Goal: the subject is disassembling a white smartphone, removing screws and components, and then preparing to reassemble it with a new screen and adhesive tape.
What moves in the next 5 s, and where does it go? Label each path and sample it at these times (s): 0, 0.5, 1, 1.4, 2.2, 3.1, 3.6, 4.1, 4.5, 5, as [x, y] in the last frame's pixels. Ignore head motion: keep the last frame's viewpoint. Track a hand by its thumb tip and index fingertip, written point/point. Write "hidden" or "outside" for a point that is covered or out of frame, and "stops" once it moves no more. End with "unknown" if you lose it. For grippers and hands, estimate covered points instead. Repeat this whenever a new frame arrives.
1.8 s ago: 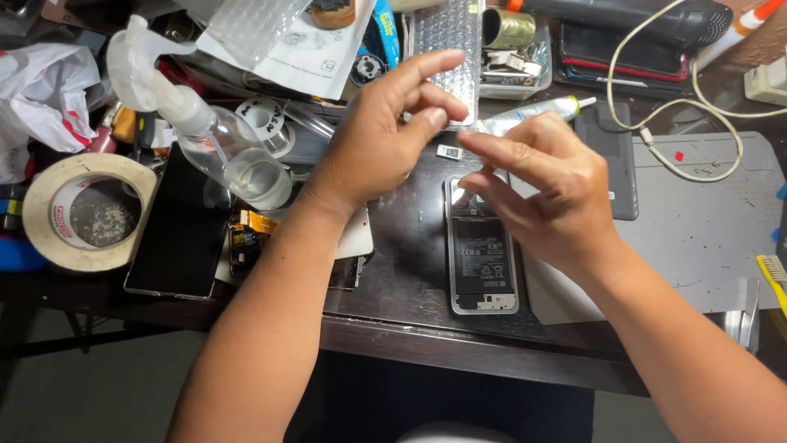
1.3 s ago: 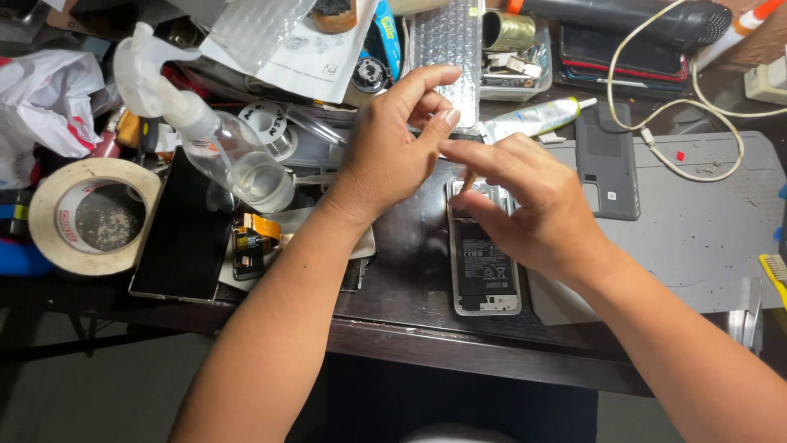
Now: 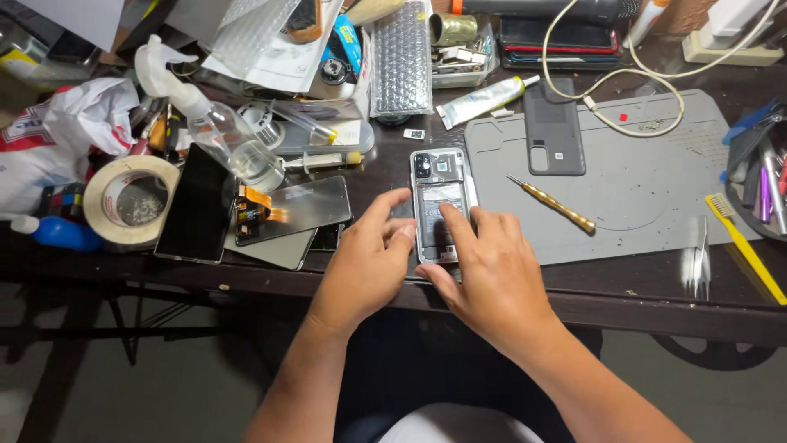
white smartphone with back removed: [443, 207] [444, 196] [424, 198] [417, 199] [416, 205] [461, 230] [545, 239] [576, 256] [570, 263] [589, 283]
left hand: [406, 229]/[411, 195] [419, 231]/[409, 202] [428, 213]/[437, 210] [418, 211]/[428, 220] [400, 212]/[430, 197] [457, 230]/[473, 232] [542, 247]/[561, 241] [596, 253]/[604, 260] [598, 259]/[614, 263] [607, 282]/[615, 292]
right hand: [424, 271]/[446, 207] [451, 231]/[491, 179] [433, 254]/[450, 210] [411, 260]/[426, 220] [508, 188]/[504, 165] [497, 197]/[497, 162] [589, 192]/[577, 184] [696, 185]/[724, 156] [640, 210]/[641, 194] [664, 200]/[644, 187]

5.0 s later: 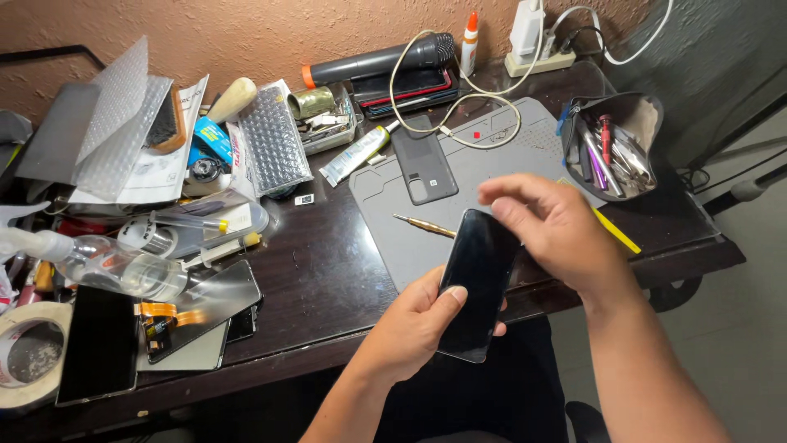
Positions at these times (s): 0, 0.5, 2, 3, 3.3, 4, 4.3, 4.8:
white smartphone with back removed: [476, 285] [475, 293] [476, 306] [472, 309] [471, 311] [473, 319] [475, 315] [479, 313]
left hand: [470, 285]/[485, 290] [462, 297]/[486, 303] [456, 310]/[474, 321] [454, 313]/[474, 323] [453, 313]/[475, 322] [460, 324]/[463, 346] [457, 323]/[465, 338] [460, 321]/[467, 339]
right hand: [495, 202]/[480, 195] [482, 225]/[471, 222] [496, 242]/[476, 239] [486, 245]/[473, 245] [482, 247]/[473, 247] [479, 269]/[496, 263] [493, 239]/[476, 261] [499, 210]/[489, 240]

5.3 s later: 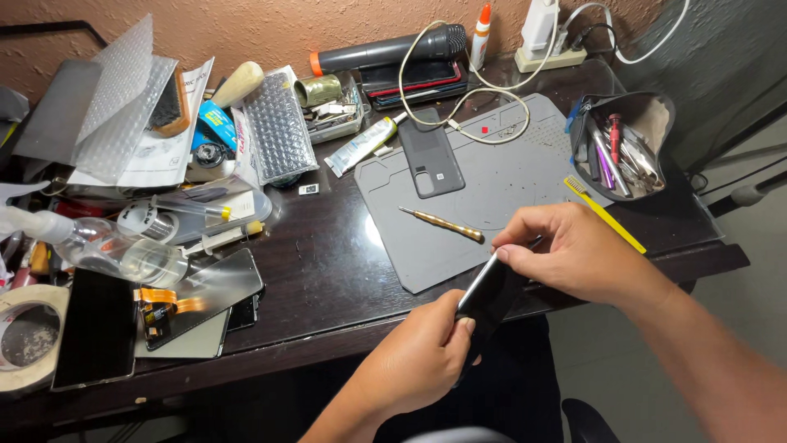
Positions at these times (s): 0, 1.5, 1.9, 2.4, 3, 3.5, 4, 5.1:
left hand: [470, 322]/[472, 335] [467, 324]/[468, 345] [464, 327]/[468, 348] [465, 327]/[467, 348] [462, 324]/[472, 340] [466, 325]/[474, 333] [469, 327]/[471, 342] [467, 342]/[479, 333]
right hand: [500, 253]/[497, 259] [497, 262]/[498, 266] [504, 257]/[500, 270] [502, 261]/[498, 270] [512, 228]/[505, 254] [473, 276]/[483, 275] [522, 196]/[515, 236] [512, 260]/[491, 234]

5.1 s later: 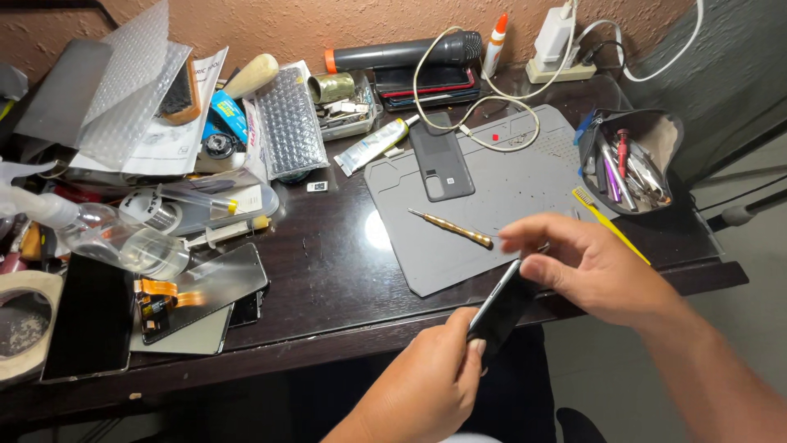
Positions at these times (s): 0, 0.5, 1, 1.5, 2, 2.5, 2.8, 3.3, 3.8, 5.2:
white smartphone with back removed: [500, 314] [413, 325] [347, 278] [359, 280] [362, 273] [294, 284] [291, 291] [295, 292] [293, 296] [342, 292]
small SIM card tray: [317, 186] [317, 186] [317, 186] [317, 186] [317, 186] [317, 186] [314, 189] [308, 194] [312, 187] [384, 316]
left hand: [479, 345]/[490, 337] [363, 324]/[414, 325] [324, 291]/[299, 327] [323, 287]/[328, 294] [328, 286]/[338, 284] [244, 267]/[284, 259] [240, 272]/[278, 263] [249, 270]/[286, 261] [248, 270]/[281, 263] [319, 261]/[333, 255]
right hand: [525, 265]/[504, 239] [436, 238]/[434, 252] [407, 217]/[389, 228] [422, 225]/[399, 241] [427, 229]/[421, 242] [358, 197]/[402, 220] [324, 185]/[324, 187] [308, 194]/[315, 195] [318, 191]/[321, 196] [390, 317]/[396, 323]

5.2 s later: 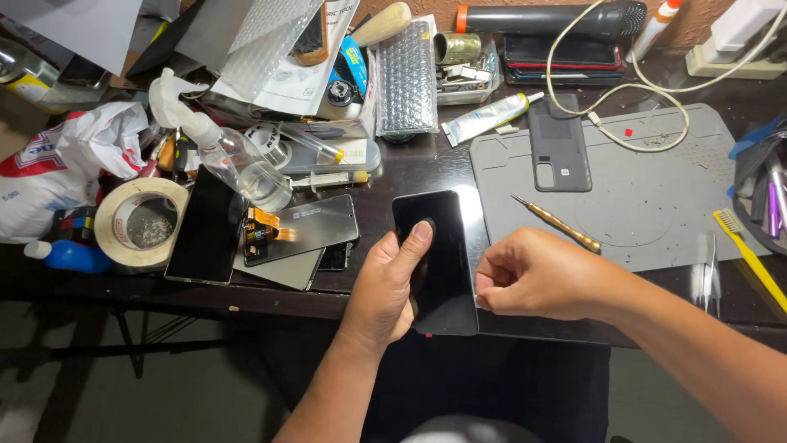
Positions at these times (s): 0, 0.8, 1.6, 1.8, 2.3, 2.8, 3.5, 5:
white smartphone with back removed: [437, 262] [426, 256] [409, 254] [402, 256] [404, 253] [401, 245] [372, 290] [399, 251]
left hand: [421, 227]/[435, 223] [410, 223]/[423, 221] [385, 210]/[403, 229] [386, 213]/[404, 229] [380, 212]/[397, 225] [374, 208]/[399, 226] [355, 227]/[396, 234] [386, 243]/[391, 219]
right hand: [488, 300]/[492, 308] [470, 287]/[467, 283] [492, 256]/[507, 304] [459, 278]/[463, 295] [440, 322]/[431, 279] [419, 302]/[418, 254] [379, 363]/[374, 323] [452, 282]/[441, 267]

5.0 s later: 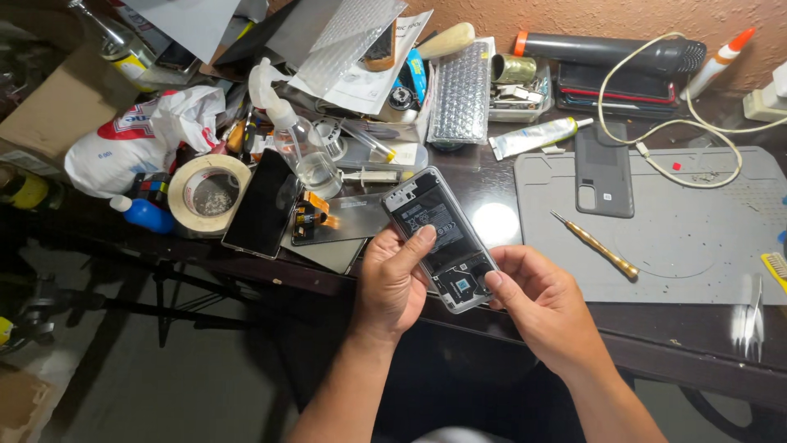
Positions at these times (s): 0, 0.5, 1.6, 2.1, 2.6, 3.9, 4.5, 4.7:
white smartphone with back removed: [441, 240] [447, 241] [450, 232] [513, 222] [497, 238] [521, 229] [515, 248] [514, 250]
left hand: [432, 229]/[439, 209] [434, 228]/[437, 210] [427, 219]/[428, 210] [466, 227]/[468, 217] [481, 261]/[486, 230] [516, 247]/[513, 242] [497, 285]/[538, 221] [499, 285]/[533, 224]
right hand: [488, 276]/[478, 262] [510, 258]/[483, 256] [534, 256]/[509, 245] [603, 195]/[576, 183] [549, 153]/[532, 150] [572, 264]/[554, 232] [567, 262]/[542, 239] [562, 262]/[540, 241]

